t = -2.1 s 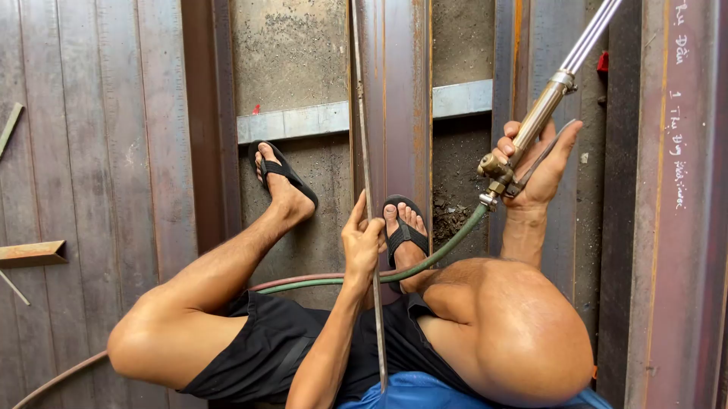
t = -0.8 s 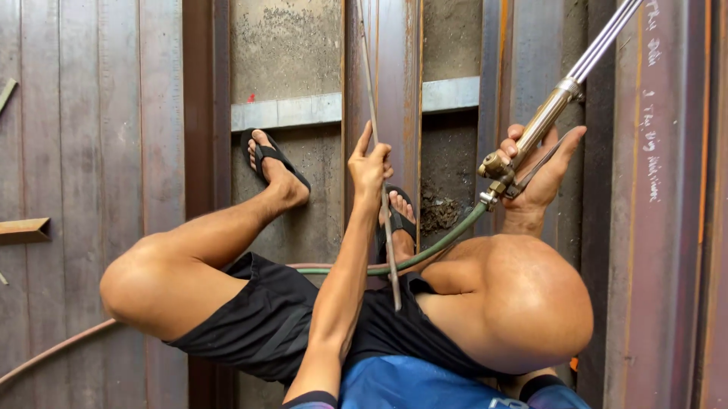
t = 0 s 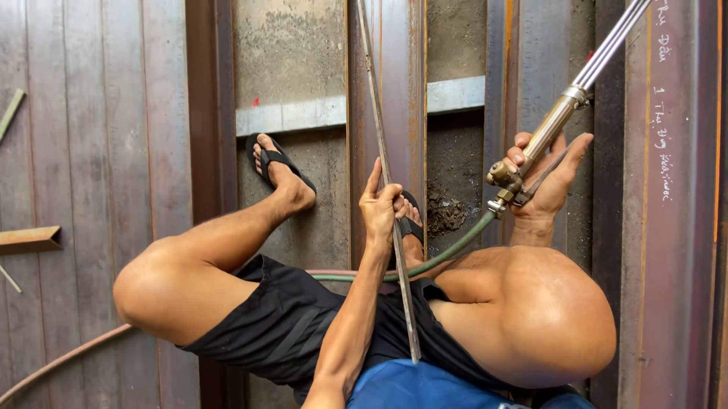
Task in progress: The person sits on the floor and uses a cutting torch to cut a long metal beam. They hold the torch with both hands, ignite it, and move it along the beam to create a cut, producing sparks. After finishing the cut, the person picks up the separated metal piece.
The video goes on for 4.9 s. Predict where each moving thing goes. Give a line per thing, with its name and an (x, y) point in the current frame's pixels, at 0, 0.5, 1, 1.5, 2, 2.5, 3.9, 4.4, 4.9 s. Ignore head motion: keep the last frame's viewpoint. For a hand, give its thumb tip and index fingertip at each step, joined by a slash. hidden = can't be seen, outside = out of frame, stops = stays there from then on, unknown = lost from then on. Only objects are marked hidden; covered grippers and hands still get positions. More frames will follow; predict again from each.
gas cutting torch with hoses: (562, 110) (564, 116) (559, 111) (560, 119) (517, 100) (534, 93) (525, 92) (521, 92) (528, 92)
long flat metal strip: (384, 168) (378, 160) (372, 173) (364, 133) (336, 184) (319, 159) (346, 160) (357, 143) (359, 139)
left hand: (400, 188)/(379, 159) (393, 182)/(374, 152) (393, 195)/(374, 166) (384, 153)/(365, 123) (334, 220)/(337, 205) (331, 210)/(336, 196) (357, 177)/(376, 180) (366, 159)/(381, 160) (369, 152)/(384, 153)
right hand: (590, 137)/(545, 122) (591, 140)/(545, 128) (585, 137)/(540, 123) (585, 147)/(544, 136) (546, 121)/(505, 114) (559, 117)/(518, 109) (547, 117)/(511, 106) (545, 116)/(506, 105) (549, 122)/(513, 106)

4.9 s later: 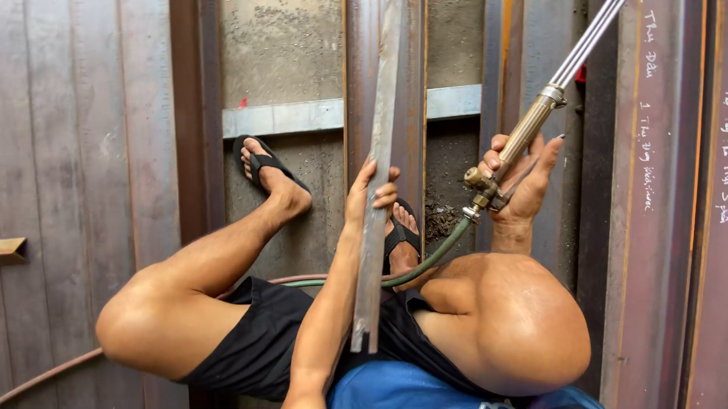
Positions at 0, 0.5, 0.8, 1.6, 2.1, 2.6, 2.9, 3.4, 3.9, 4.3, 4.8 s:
gas cutting torch with hoses: (540, 110) (542, 110) (532, 107) (438, 90) (421, 39) (418, 46) (418, 49) (422, 44) (419, 41) stops
long flat metal strip: (380, 159) (370, 152) (345, 150) (58, 87) (84, 25) outside stops
left hand: (373, 161)/(389, 163) (362, 148)/(376, 148) (355, 164)/(355, 157) (70, 141)/(58, 138) (122, 169)/(84, 164) outside (429, 16)/(414, 36) (431, 13)/(422, 35) (430, 12)/(431, 25) stops
right hand: (561, 142)/(523, 122) (562, 145)/(524, 122) (546, 140)/(517, 119) (451, 104)/(427, 122) (428, 54)/(427, 47) (423, 61)/(425, 59) (421, 60)/(426, 59) (428, 47)/(421, 52) (421, 46)/(418, 51) (420, 44)/(416, 49) (431, 40)/(412, 52)

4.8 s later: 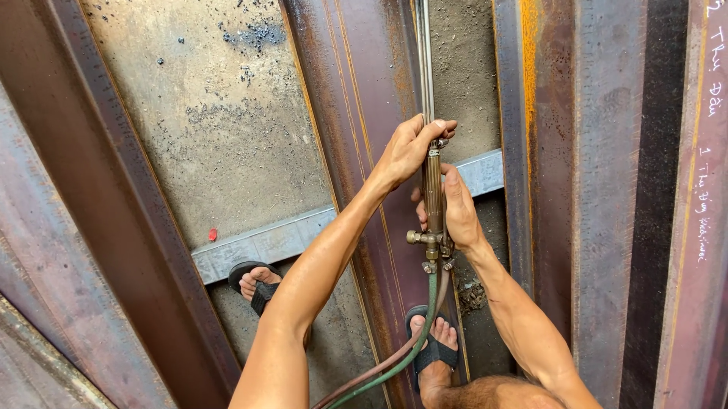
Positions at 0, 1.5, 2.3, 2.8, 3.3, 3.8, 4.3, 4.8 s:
left hand: (448, 119)/(450, 134) (443, 120)/(446, 129) (443, 120)/(447, 130) (446, 116)/(446, 129) (451, 107)/(448, 128) stops
right hand: (454, 173)/(423, 167) (435, 174)/(439, 152) stops

